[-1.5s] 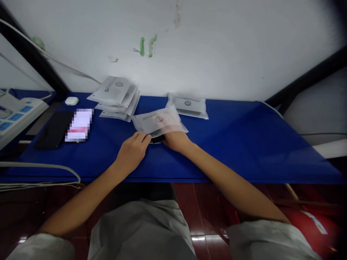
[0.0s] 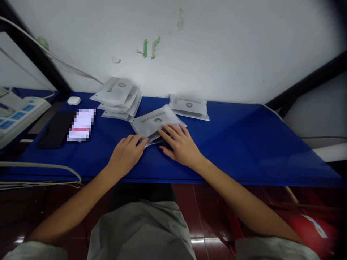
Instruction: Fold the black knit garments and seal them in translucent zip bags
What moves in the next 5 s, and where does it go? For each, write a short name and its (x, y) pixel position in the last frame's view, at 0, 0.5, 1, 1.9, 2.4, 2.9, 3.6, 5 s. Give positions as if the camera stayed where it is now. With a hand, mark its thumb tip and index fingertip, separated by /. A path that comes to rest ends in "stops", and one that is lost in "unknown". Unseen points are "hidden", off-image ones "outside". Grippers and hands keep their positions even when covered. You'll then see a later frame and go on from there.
translucent ROCKBROS zip bag: (158, 123) (158, 129) (154, 133) (158, 135) (158, 136) (156, 133) (161, 130) (152, 130)
left hand: (143, 146)/(147, 140) (143, 146)/(146, 145) (137, 136)/(139, 135) (139, 138)/(145, 141) (140, 140)/(144, 143) (135, 139)/(141, 140) (145, 142)/(148, 139) (125, 139)/(133, 138)
right hand: (161, 146)/(157, 133) (162, 146)/(158, 140) (168, 137)/(164, 137) (149, 140)/(147, 138) (155, 140)/(151, 141) (155, 140)/(152, 138) (154, 136)/(150, 138) (178, 130)/(174, 131)

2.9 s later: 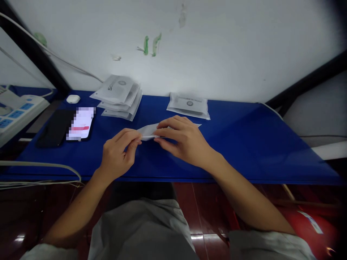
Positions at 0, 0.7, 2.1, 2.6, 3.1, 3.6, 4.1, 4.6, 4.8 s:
translucent ROCKBROS zip bag: (157, 131) (162, 129) (153, 129) (153, 133) (154, 135) stops
left hand: (136, 138)/(143, 139) (146, 141)/(149, 138) (126, 138)/(134, 137) (137, 151)/(142, 146) (147, 142)/(144, 126) (141, 139)/(133, 124) (135, 149)/(131, 151) (129, 140)/(125, 136) (126, 134)/(125, 130)
right hand: (157, 139)/(153, 137) (156, 135)/(151, 136) (179, 128)/(175, 129) (185, 130)/(178, 129) (158, 141)/(157, 125) (166, 132)/(166, 124) (174, 130)/(173, 131) (181, 127)/(181, 131) (181, 134)/(184, 139)

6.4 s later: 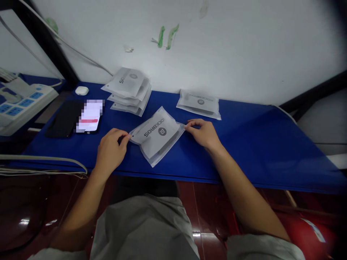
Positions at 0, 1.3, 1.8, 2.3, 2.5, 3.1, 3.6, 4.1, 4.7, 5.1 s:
translucent ROCKBROS zip bag: (159, 136) (140, 83) (127, 81) (127, 74) stops
left hand: (129, 135)/(130, 138) (102, 89)/(105, 94) (101, 81)/(103, 86) (107, 82)/(107, 84) (105, 82)/(101, 82) (167, 125)/(167, 116) (166, 128)/(165, 119) (165, 128)/(164, 119) unknown
right hand: (185, 126)/(186, 129) (174, 65)/(175, 69) (149, 70)/(151, 70) (144, 85)/(143, 81) (145, 86)/(145, 80) (177, 123)/(177, 115) (178, 127)/(179, 118) (178, 127)/(179, 119) (178, 127)/(179, 119) (194, 121)/(195, 114)

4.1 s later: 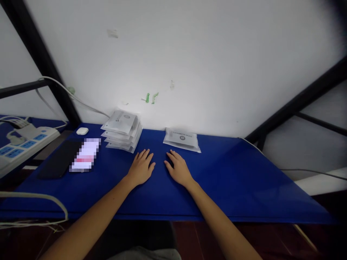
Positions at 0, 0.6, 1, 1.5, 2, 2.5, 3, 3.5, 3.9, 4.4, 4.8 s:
translucent ROCKBROS zip bag: (182, 140) (182, 140) (182, 140) (182, 139) (178, 139) (183, 139) (181, 139) (177, 140) (169, 144) (158, 159) (153, 159)
right hand: (165, 161)/(166, 153) (165, 161)/(166, 153) (178, 155)/(178, 148) (197, 153)/(198, 149) (197, 153)/(198, 151) (199, 153)/(199, 149) (195, 153)/(196, 152) (192, 154)/(191, 152) (182, 158)/(177, 159) (183, 170)/(179, 170) (178, 174)/(173, 175)

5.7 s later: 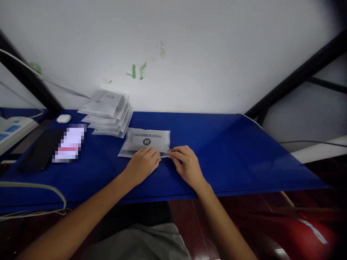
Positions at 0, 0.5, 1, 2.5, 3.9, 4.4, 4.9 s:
translucent ROCKBROS zip bag: (146, 143) (151, 143) (155, 143) (154, 151) (154, 155) (154, 158) (142, 162)
left hand: (159, 157)/(156, 159) (150, 157)/(149, 159) (138, 159)/(137, 161) (145, 133)/(142, 133) (138, 128)/(140, 130) (139, 130)/(141, 132) (120, 135)/(122, 136)
right hand: (170, 155)/(165, 156) (178, 153)/(174, 156) (182, 149)/(179, 152) (175, 145)/(169, 144) (165, 143)/(164, 142) (165, 147)/(163, 147) (164, 151)/(166, 154)

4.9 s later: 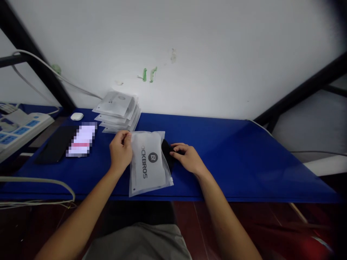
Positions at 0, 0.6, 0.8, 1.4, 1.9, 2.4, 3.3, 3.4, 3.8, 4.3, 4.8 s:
translucent ROCKBROS zip bag: (149, 162) (105, 164) (99, 160) stops
black knit garment: (168, 153) (165, 152) (163, 153) (165, 150) (161, 150) (163, 154) (168, 157) (170, 159) (177, 162) (176, 158) (166, 160)
left hand: (129, 134)/(132, 136) (92, 137)/(95, 138) (87, 133)/(90, 134) (164, 163)/(163, 151) (154, 156)/(155, 146) (157, 154)/(153, 148) (163, 158)/(158, 149) (163, 153)/(160, 150) (143, 148)/(147, 144) (127, 140)/(129, 137) (150, 144)/(148, 134)
right hand: (170, 152)/(173, 156) (180, 147)/(181, 148) (178, 146)/(178, 147) (174, 148)/(170, 148) (168, 157)/(167, 151) (173, 152)/(168, 153) (185, 153)/(177, 151) (186, 151)/(176, 149) (200, 143)/(190, 142) (214, 138)/(215, 140) (186, 132)/(185, 128)

